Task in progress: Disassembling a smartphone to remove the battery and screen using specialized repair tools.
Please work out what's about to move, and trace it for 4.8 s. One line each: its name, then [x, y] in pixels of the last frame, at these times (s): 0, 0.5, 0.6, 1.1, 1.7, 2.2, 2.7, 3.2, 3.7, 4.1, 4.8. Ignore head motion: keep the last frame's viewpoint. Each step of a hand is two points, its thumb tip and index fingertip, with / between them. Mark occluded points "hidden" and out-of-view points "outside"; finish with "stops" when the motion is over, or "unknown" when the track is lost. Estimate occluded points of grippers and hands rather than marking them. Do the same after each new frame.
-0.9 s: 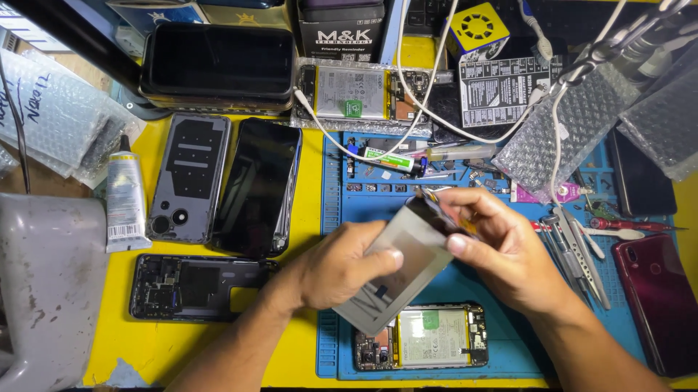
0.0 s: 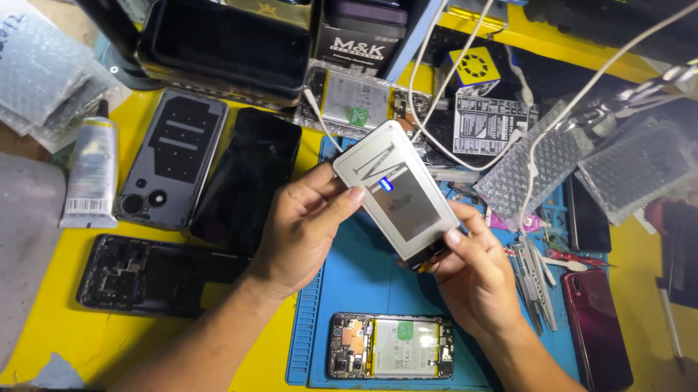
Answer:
phone screen panel with silver back: [397, 194] [392, 223] [392, 225] [393, 225] [550, 154] [520, 171] [455, 194] [404, 220] [398, 240] [401, 247] [385, 228]
opened smartphone with exposed battery: [392, 346] [392, 346] [392, 346] [392, 346] [412, 345] [417, 337] [367, 214] [371, 221] [371, 237] [366, 236] hidden
left hand: [360, 194]/[373, 160] [364, 198]/[382, 170] [364, 199]/[383, 171] [364, 198]/[384, 173] [402, 384]/[428, 314] [419, 383]/[458, 309] [338, 200]/[387, 196] [362, 214]/[410, 214] [376, 239]/[410, 223] [372, 242]/[406, 226] [363, 207]/[410, 204]
right hand: [449, 236]/[440, 211] [411, 265]/[418, 260] [410, 266]/[416, 260] [411, 264]/[417, 259] [530, 199]/[544, 183] [514, 208]/[525, 192] [459, 237]/[461, 216] [412, 258]/[414, 232] [408, 275]/[419, 250] [413, 282]/[429, 257] [404, 271]/[422, 245]

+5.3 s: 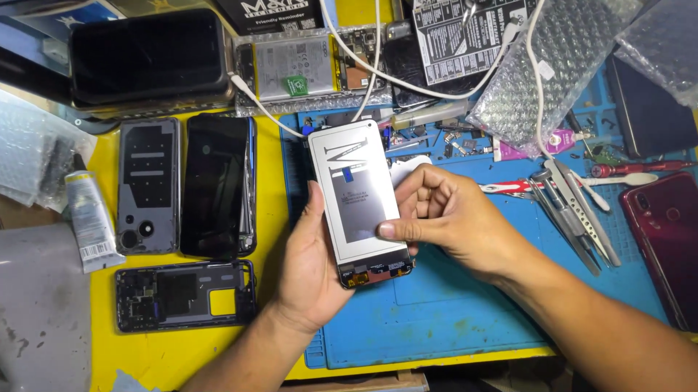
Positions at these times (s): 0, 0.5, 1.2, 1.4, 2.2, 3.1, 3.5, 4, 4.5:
phone screen panel with silver back: [359, 203] [357, 203] [573, 54] [571, 58] [427, 283] [415, 257] [416, 251] [416, 247] [414, 246]
opened smartphone with exposed battery: hidden hidden [387, 252] [435, 313] [418, 315] stops
left hand: [312, 186]/[374, 169] [312, 184]/[370, 165] [373, 279]/[397, 215] [455, 367]/[461, 294] [327, 237]/[342, 197] [409, 298]/[415, 234] [409, 289]/[412, 231] [402, 285]/[406, 232] [400, 283]/[401, 234]
right hand: [382, 233]/[398, 208] [380, 227]/[392, 208] [596, 81]/[598, 77] [595, 87]/[603, 75] [504, 291]/[488, 273] [495, 299]/[486, 280] [486, 295]/[481, 276] [480, 292]/[477, 275] [476, 290]/[473, 275]

